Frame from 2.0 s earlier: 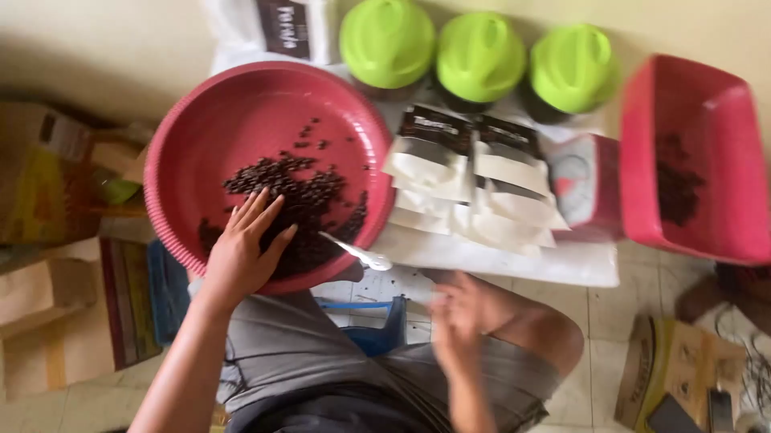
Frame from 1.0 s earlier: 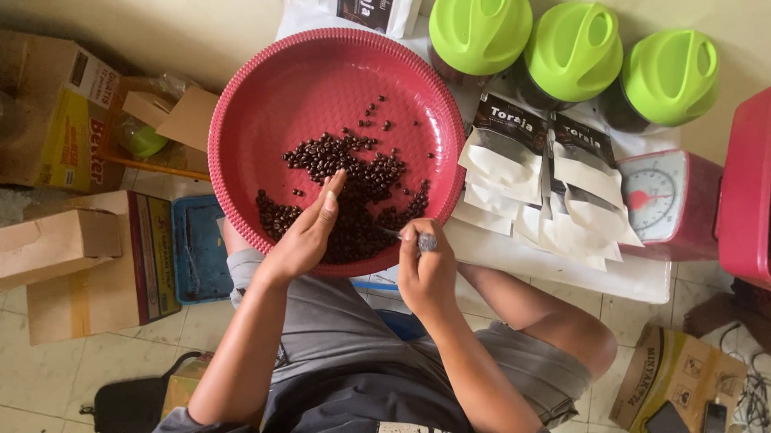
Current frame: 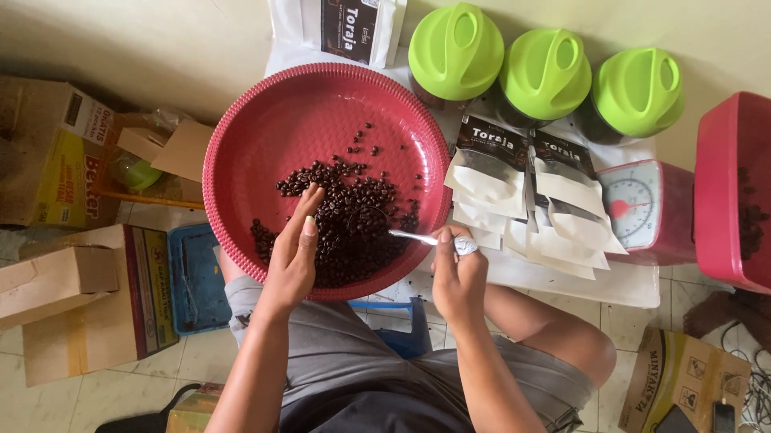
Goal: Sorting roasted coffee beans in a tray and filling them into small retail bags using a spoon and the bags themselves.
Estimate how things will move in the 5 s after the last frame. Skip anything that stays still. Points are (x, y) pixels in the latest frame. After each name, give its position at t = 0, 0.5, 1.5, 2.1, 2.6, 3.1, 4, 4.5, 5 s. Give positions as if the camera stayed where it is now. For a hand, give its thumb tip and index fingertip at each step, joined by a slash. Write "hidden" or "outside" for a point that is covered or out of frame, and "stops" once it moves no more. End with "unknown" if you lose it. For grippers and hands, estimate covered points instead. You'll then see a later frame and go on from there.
metal spoon: (416, 237) (422, 239) (433, 234) (441, 231) (436, 232) (443, 239) (508, 224) (457, 196) (465, 191)
left hand: (310, 220)/(323, 188) (319, 226)/(332, 196) (334, 226)/(345, 197) (337, 226)/(349, 199) (338, 229)/(348, 199) (348, 228)/(359, 199) (408, 180)/(417, 150) (308, 163)/(318, 133) (332, 153)/(342, 121)
right hand: (449, 235)/(432, 241) (454, 237)/(437, 245) (464, 237)/(447, 240) (479, 240)/(464, 242) (474, 241)/(460, 245) (478, 247)/(464, 251) (539, 231)/(520, 236) (497, 196)/(484, 204) (503, 194)/(489, 200)

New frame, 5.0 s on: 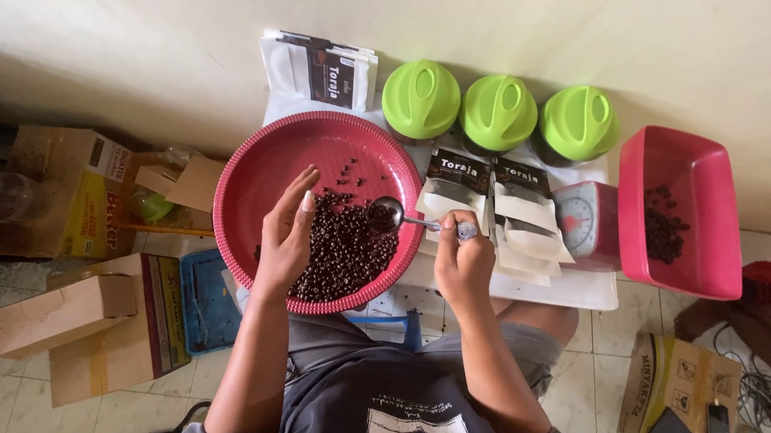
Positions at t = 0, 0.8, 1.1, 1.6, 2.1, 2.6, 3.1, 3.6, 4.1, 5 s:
metal spoon: (419, 221) (496, 245) (618, 274) (750, 269) outside (466, 236) (415, 214) (350, 256) (370, 239) (387, 229)
left hand: (311, 198)/(319, 172) (401, 218)/(408, 198) (429, 225)/(435, 200) (425, 219)/(430, 194) (388, 217)/(392, 193) (301, 222)/(288, 205) (302, 248)/(282, 233) (295, 246)/(281, 232) (295, 245)/(282, 232) (332, 246)/(320, 224)
right hand: (452, 221)/(443, 226) (542, 248)/(520, 259) (681, 302)/(668, 302) outside outside (501, 270)/(491, 263) (435, 227)/(424, 223) (366, 253)/(359, 261) (396, 231)/(388, 239) (418, 226)/(407, 236)

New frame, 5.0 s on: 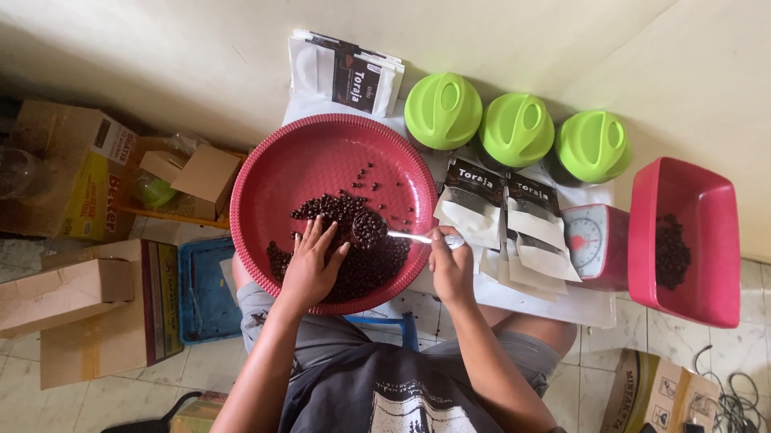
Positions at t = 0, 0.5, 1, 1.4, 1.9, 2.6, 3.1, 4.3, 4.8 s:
metal spoon: (406, 236) (408, 239) (408, 238) (417, 228) (416, 229) (428, 224) (424, 230) (496, 247) (750, 305)
left hand: (348, 248)/(336, 225) (348, 245)/(339, 224) (349, 242)/(340, 220) (354, 242)/(345, 221) (351, 241)/(342, 220) (354, 245)/(344, 224) (356, 246)/(346, 223) (384, 246)/(377, 224) (399, 250)/(395, 222)
right hand: (437, 234)/(424, 243) (438, 237)/(424, 244) (436, 237)/(424, 245) (446, 229)/(435, 235) (447, 229)/(437, 234) (460, 225)/(448, 230) (456, 228)/(444, 235) (536, 253)/(521, 256) outside

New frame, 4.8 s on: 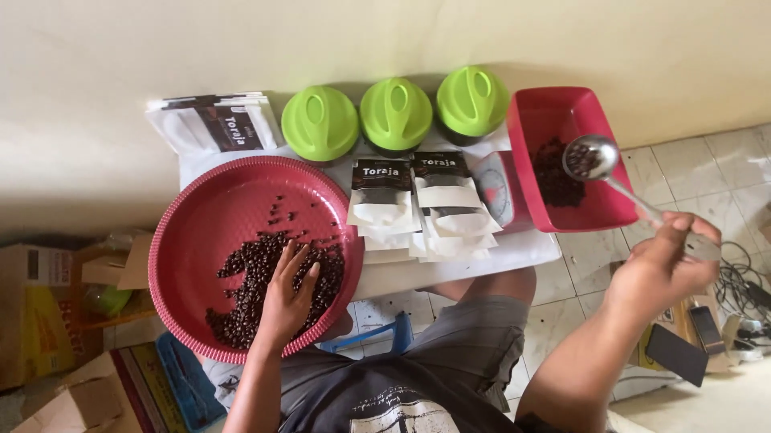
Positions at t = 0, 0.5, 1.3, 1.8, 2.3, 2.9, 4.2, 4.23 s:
metal spoon: (629, 196) (643, 189) (615, 184) (617, 191) (634, 202) (350, 250) (339, 247) (337, 248)
left hand: (317, 269)/(309, 243) (316, 266)/(307, 240) (314, 265)/(306, 240) (313, 265)/(305, 241) (301, 268)/(293, 244) (223, 283)/(216, 272) (234, 282)/(238, 275) (238, 282)/(244, 274)
right hand: (681, 218)/(673, 220) (673, 220)/(658, 217) (642, 213)/(629, 203) (645, 220)/(634, 212) (668, 240)/(655, 233) (377, 258)/(369, 258) (355, 255)/(350, 257) (352, 258)/(347, 260)

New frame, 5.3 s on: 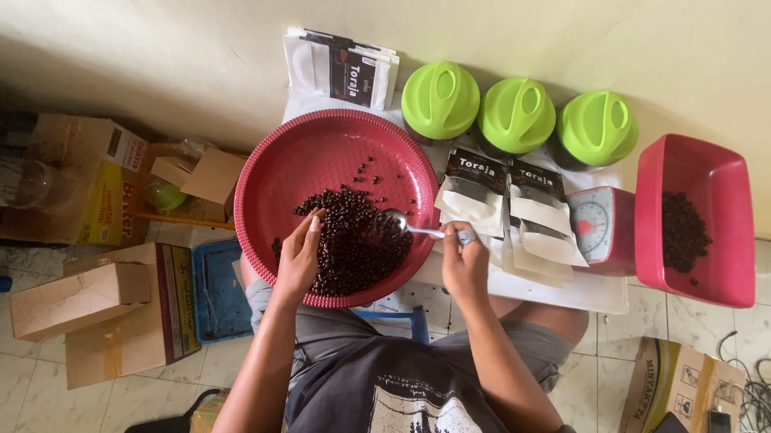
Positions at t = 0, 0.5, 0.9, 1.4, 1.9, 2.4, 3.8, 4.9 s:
metal spoon: (422, 231) (419, 230) (421, 222) (424, 224) (435, 222) (486, 228) (425, 251) (375, 253)
left hand: (317, 221)/(326, 209) (319, 221)/(330, 210) (322, 222)/(333, 210) (326, 221)/(336, 209) (330, 222)/(339, 210) (347, 225)/(355, 215) (353, 220)/(357, 209) (301, 218)/(267, 194)
right hand: (450, 232)/(439, 236) (450, 231)/(440, 234) (451, 223)/(441, 227) (454, 221)/(442, 225) (470, 221)/(459, 226) (531, 237)/(519, 238) (458, 261)/(449, 260) (393, 265)/(391, 251)

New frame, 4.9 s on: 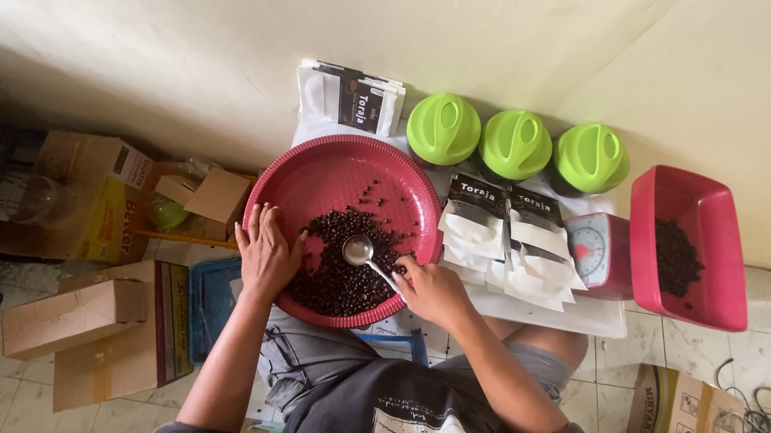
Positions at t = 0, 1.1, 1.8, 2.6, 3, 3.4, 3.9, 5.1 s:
empty white and black Toraja pouch: (351, 100) (351, 100) (351, 100) (340, 101) (343, 102) (340, 102) (353, 221) (427, 238)
left hand: (308, 235)/(276, 211) (303, 233)/(289, 231) (299, 234)/(285, 231) (297, 234)/(283, 224) (297, 234)/(284, 225) (298, 230)/(285, 228) (299, 217)/(287, 192) (442, 273)/(449, 221)
right hand: (398, 282)/(397, 268) (372, 182)/(377, 170) (364, 114)/(387, 92) (363, 110)/(381, 92) (374, 104)/(379, 102) (370, 113)/(378, 111) (401, 205)/(409, 200) (430, 299)/(434, 248)

